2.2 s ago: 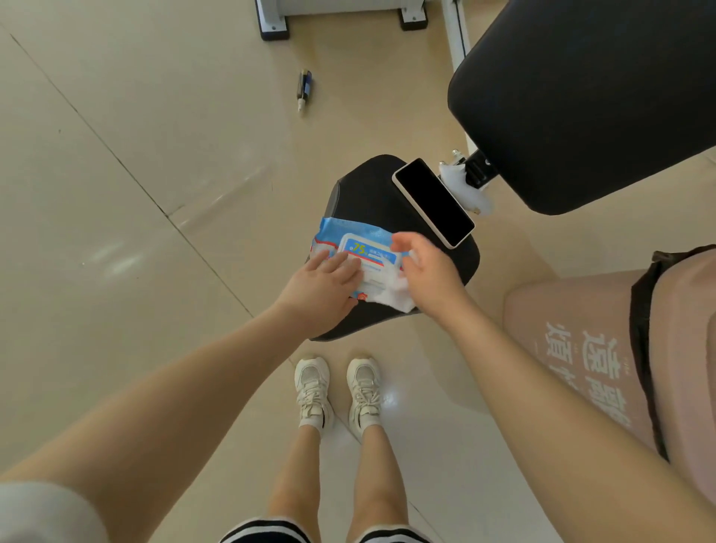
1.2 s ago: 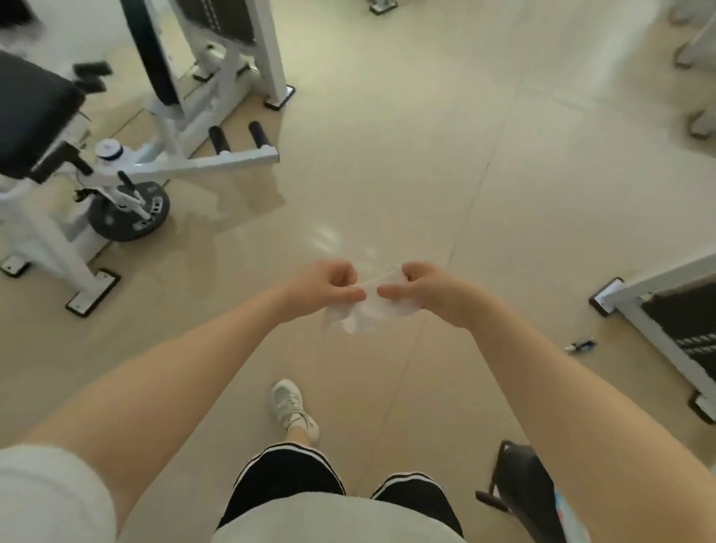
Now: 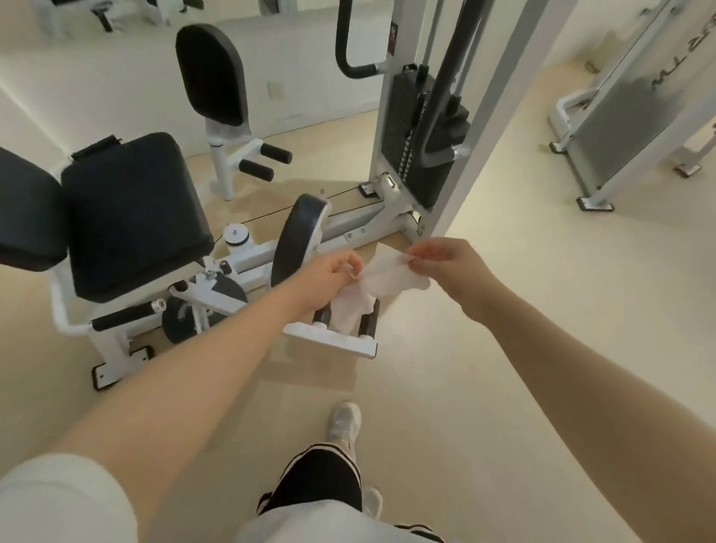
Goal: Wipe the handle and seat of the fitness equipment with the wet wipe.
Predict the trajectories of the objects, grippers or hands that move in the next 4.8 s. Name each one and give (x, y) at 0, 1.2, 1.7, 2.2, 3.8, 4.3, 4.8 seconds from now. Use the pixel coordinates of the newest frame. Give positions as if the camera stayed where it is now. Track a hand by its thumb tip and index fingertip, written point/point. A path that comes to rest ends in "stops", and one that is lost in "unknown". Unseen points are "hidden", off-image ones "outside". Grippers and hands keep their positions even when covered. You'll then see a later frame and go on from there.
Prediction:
white wet wipe: (375, 282) (383, 111) (344, 80) (248, 74) (178, 161) (190, 182) hidden
left hand: (356, 270)/(365, 277) (374, 113)/(377, 104) (332, 74)/(333, 75) (205, 91)/(209, 94) (150, 138)/(149, 146) (146, 136)/(143, 138) (144, 135)/(145, 139)
right hand: (411, 264)/(404, 258) (384, 106)/(383, 111) (341, 72)/(338, 73) (241, 62)/(243, 68) (182, 156)/(175, 162) (194, 188)/(186, 185) (198, 196)/(189, 202)

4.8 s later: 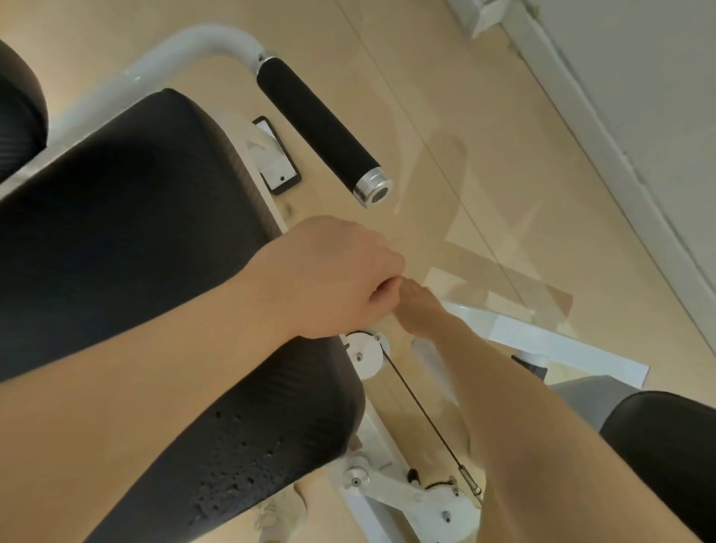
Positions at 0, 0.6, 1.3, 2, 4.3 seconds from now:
left hand: (407, 268)/(380, 280) (391, 275)/(361, 292) (390, 274)/(366, 287) (440, 344)/(453, 314) (425, 381)/(436, 360)
right hand: (396, 301)/(391, 274) (421, 296)/(404, 282) (481, 315)/(471, 310) (690, 323)/(613, 320) (445, 386)/(441, 378)

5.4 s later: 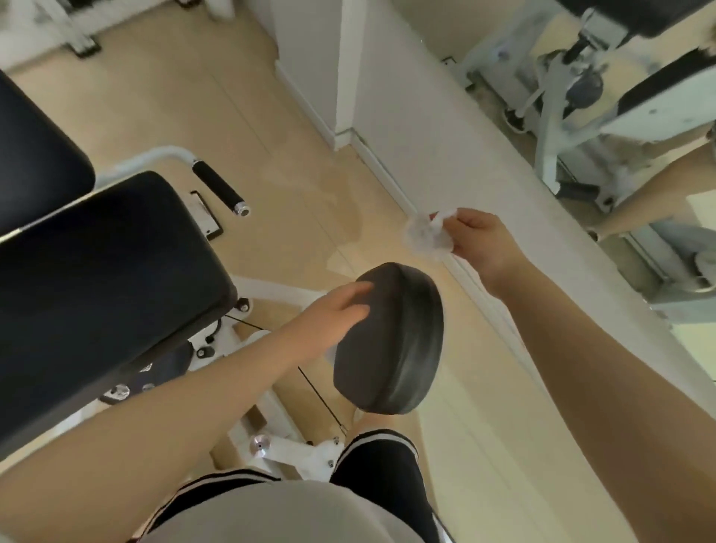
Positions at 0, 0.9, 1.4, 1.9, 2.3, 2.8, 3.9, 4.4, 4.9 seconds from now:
white wet wipe: (428, 234) (437, 256) (425, 279) (415, 261) (424, 279) (428, 308) (401, 366) (387, 349) (376, 334)
black oval thigh pad with white backing: (389, 338) (388, 343) (380, 330) (385, 314) (386, 321) (396, 309) (350, 324) (344, 321) (340, 318)
left hand: (368, 303)/(378, 281) (453, 299)/(418, 244) (435, 291)/(398, 242) (413, 272)/(377, 231) (424, 280)/(390, 255) (434, 322)/(421, 292) (373, 412)/(359, 384) unknown
right hand: (442, 221)/(426, 230) (439, 248)/(445, 258) (429, 271)/(416, 284) (406, 272)/(388, 269) (425, 288)/(401, 283) (432, 337)/(405, 290) (408, 395)/(386, 344) unknown

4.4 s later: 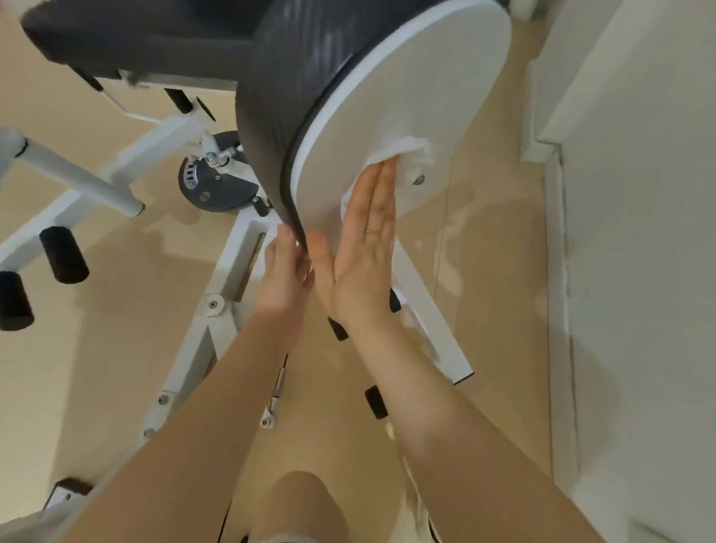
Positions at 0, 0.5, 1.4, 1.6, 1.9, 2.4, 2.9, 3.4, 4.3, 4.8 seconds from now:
white wet wipe: (373, 225) (383, 233) (393, 252) (388, 260) (393, 238) (415, 283) (453, 347) (431, 357) (346, 310) (349, 307)
black oval thigh pad with white backing: (361, 141) (359, 173) (353, 257) stops

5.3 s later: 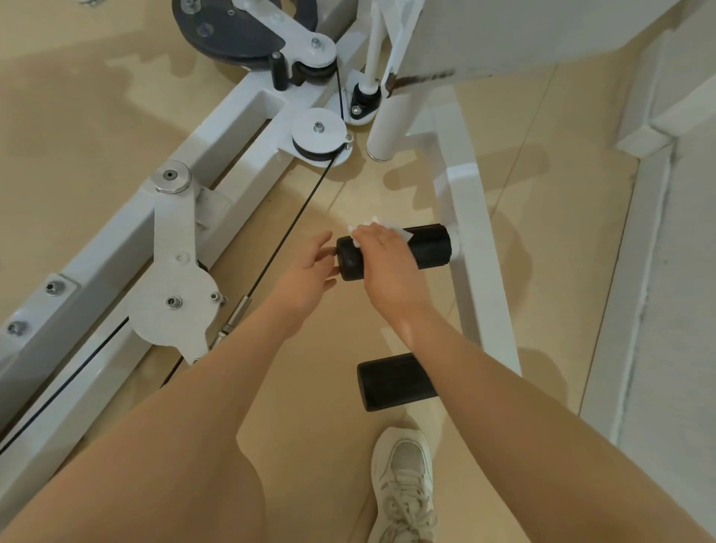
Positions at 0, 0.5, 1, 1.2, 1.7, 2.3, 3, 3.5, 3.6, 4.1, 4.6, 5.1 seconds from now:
white wet wipe: (384, 231) (440, 261) (456, 250) (396, 241) (404, 225) (375, 230) (395, 297) (410, 350) (389, 351) (419, 366) (470, 388) (399, 413)
left hand: (331, 257)/(335, 233) (354, 263)/(346, 229) (352, 262)/(347, 229) (351, 261)/(346, 230) (346, 267)/(344, 238) (318, 275)/(331, 249) (381, 340)/(389, 336) (385, 367)/(400, 356) (380, 371)/(397, 359) (378, 364)/(383, 350) (382, 363)/(387, 357) (381, 363)/(390, 349)
right hand: (365, 251)/(353, 223) (420, 283)/(422, 267) (471, 260)/(471, 231) (403, 275)/(381, 236) (417, 225)/(410, 232) (397, 240)/(392, 242) (387, 390)/(365, 354) (418, 384)/(401, 338) (399, 392)/(381, 351) (411, 414)/(400, 367) (443, 428)/(478, 380) (391, 415)/(401, 380)

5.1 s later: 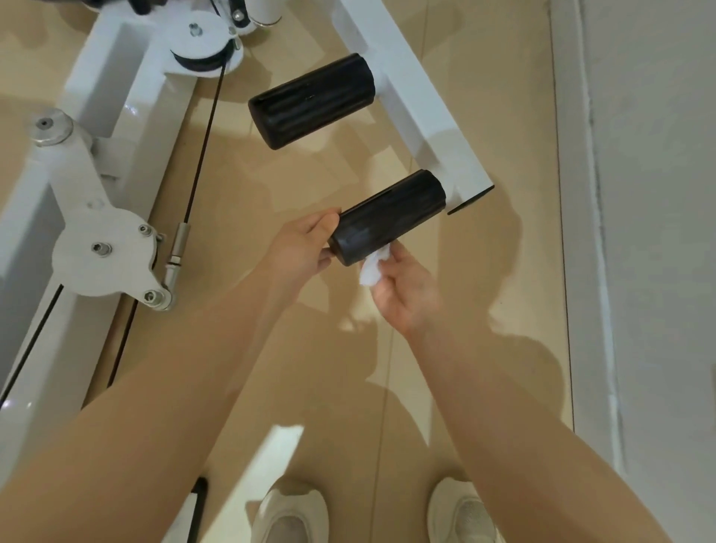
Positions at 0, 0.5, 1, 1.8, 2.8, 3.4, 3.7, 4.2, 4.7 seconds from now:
white wet wipe: (375, 265) (393, 210) (390, 198) (339, 203) (417, 239) (444, 200) (429, 195) (470, 164) (427, 165)
left hand: (333, 213)/(342, 204) (329, 213)/(336, 211) (328, 232)/(339, 223) (323, 232)/(328, 206) (343, 248)/(329, 206) (340, 249)/(331, 208) (348, 240)/(333, 220) (377, 227)/(382, 174) (380, 230)/(373, 184)
right hand: (368, 270)/(365, 232) (399, 209)/(387, 204) (396, 189)/(387, 190) (339, 205)/(342, 216) (410, 235)/(409, 214) (456, 198)/(446, 188) (435, 216)/(422, 191) (483, 194)/(461, 160) (440, 187)/(420, 182)

